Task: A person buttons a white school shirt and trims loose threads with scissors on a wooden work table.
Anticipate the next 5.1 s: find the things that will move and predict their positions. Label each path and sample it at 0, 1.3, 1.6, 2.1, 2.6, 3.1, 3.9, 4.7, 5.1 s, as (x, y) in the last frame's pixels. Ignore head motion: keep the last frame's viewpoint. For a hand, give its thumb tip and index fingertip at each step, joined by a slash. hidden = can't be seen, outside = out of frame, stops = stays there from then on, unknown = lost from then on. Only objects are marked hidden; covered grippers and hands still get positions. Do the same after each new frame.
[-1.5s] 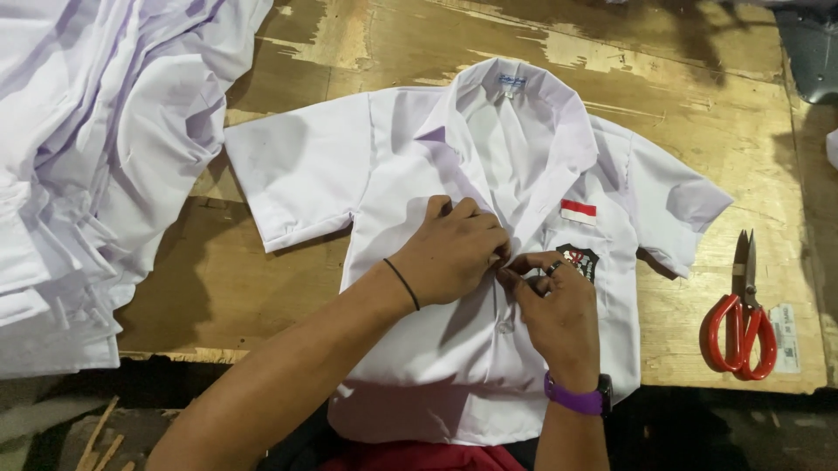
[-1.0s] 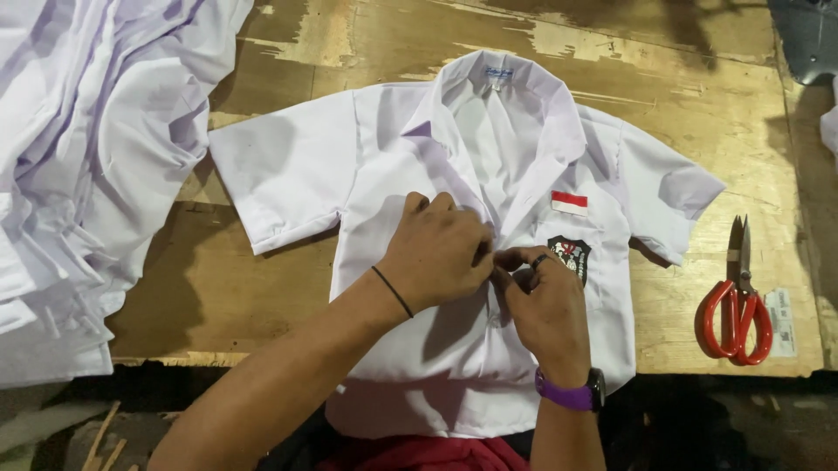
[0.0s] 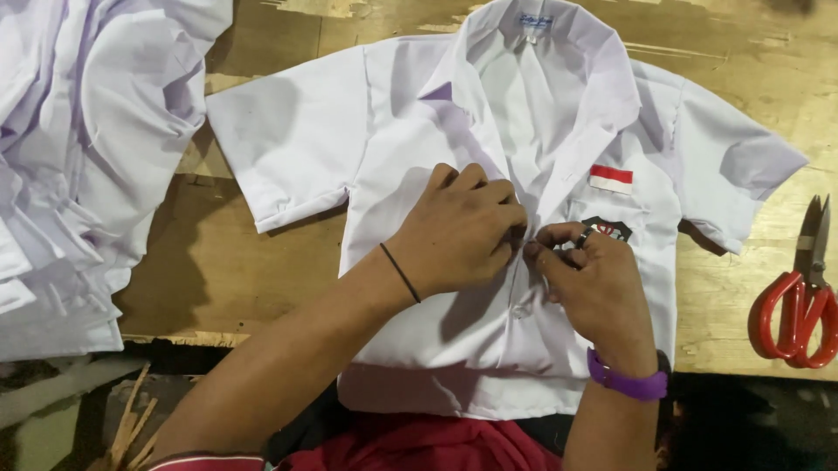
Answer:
left hand: (503, 242)/(504, 235) (511, 231)/(504, 233) (508, 231)/(501, 233) (509, 230)/(504, 230) (508, 232)/(503, 232) (502, 237)/(504, 231) (508, 231)/(505, 228) (517, 231)/(509, 229) (516, 232)/(511, 232)

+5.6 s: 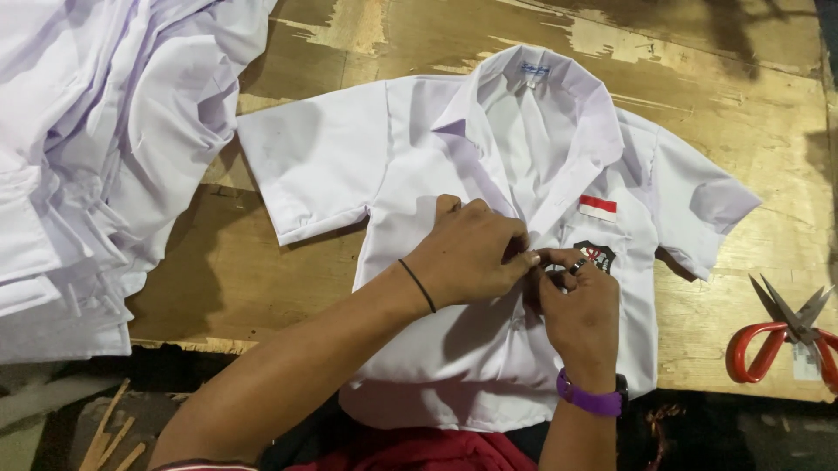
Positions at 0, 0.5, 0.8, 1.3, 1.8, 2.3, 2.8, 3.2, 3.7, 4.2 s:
left hand: (526, 254)/(515, 259) (518, 246)/(508, 260) (528, 249)/(518, 254) (518, 256)/(518, 218) (519, 256)/(518, 225) (515, 255)/(515, 217) (518, 258)/(521, 221) (519, 255)/(521, 218) (522, 252)/(512, 253) (519, 252)/(510, 256)
right hand: (538, 264)/(534, 258) (521, 270)/(527, 259) (522, 273)/(523, 264) (530, 262)/(524, 259) (529, 264)/(529, 262) (532, 275)/(524, 260) (530, 261)/(529, 257) (528, 261)/(525, 264) (531, 265)/(527, 262) (533, 258)/(527, 261)

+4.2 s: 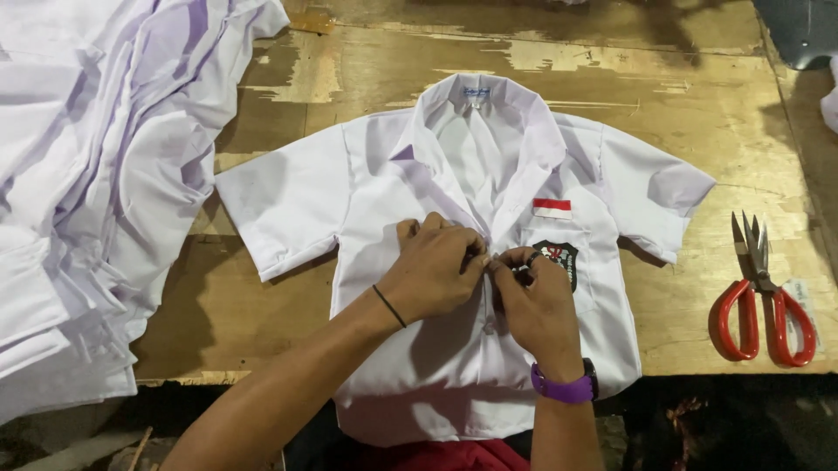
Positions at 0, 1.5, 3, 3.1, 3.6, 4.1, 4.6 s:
left hand: (479, 259)/(475, 264) (487, 256)/(475, 261) (475, 264)/(469, 270) (474, 264)/(470, 271) (474, 261)/(471, 261) (486, 256)/(476, 259) (485, 235)/(473, 241)
right hand: (496, 263)/(493, 267) (492, 273)/(493, 266) (497, 267)/(491, 270) (494, 271)/(489, 273) (499, 268)/(491, 269) (503, 268)/(489, 269) (482, 301)/(500, 270)

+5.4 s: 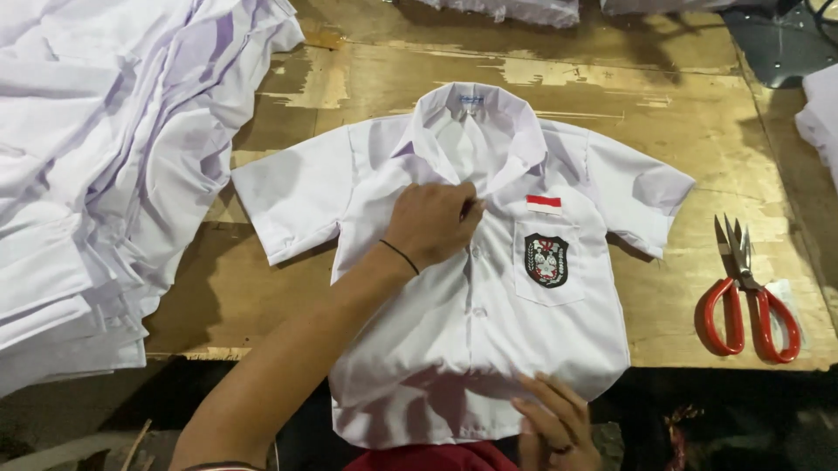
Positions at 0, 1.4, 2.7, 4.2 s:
white school shirt with badge: (474, 266) (483, 261) (451, 273) (468, 253)
red-handled scissors: (745, 287) (745, 287) (737, 312) (646, 190)
left hand: (479, 203)/(460, 213) (279, 229)/(272, 218) (562, 99)/(567, 104) (579, 102)/(560, 109)
right hand: (531, 417)/(517, 403) (672, 201)/(687, 217) (721, 353)/(749, 319) (626, 232)/(626, 195)

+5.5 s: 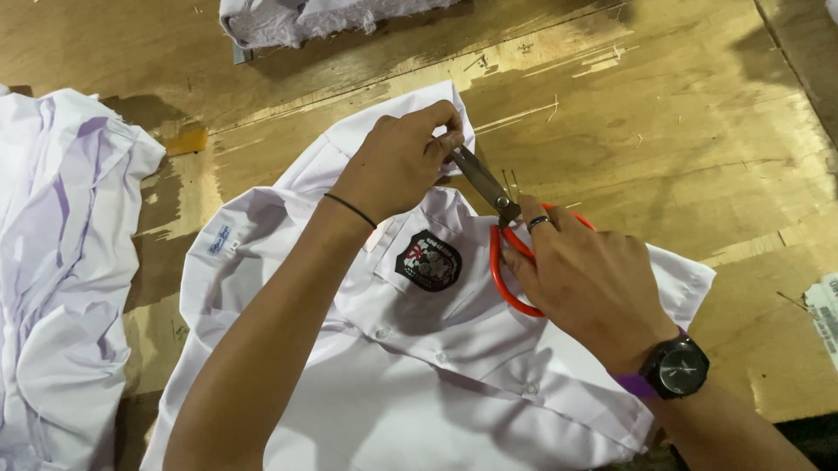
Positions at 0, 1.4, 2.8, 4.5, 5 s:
white school shirt with badge: (399, 340) (437, 361) (420, 352) (416, 336) (406, 350)
red-handled scissors: (509, 220) (794, 218) (749, 248) stops
left hand: (454, 135)/(454, 147) outside (243, 470)/(211, 422) outside outside
right hand: (512, 253)/(536, 223) (781, 234)/(785, 230) unknown

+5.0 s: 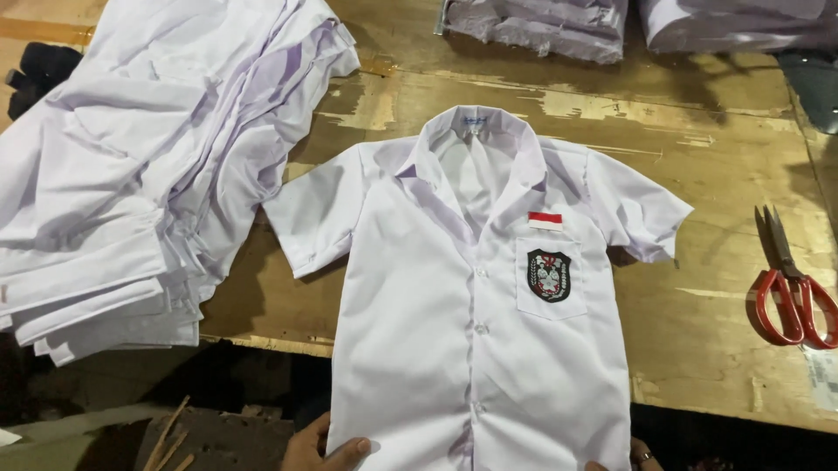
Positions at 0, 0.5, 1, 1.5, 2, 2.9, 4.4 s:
left hand: (370, 428)/(353, 414) (430, 364)/(448, 338) (478, 313)/(494, 272) (478, 349)/(492, 279) (484, 402)/(494, 336) (510, 400)/(510, 327) (301, 229)/(279, 233)

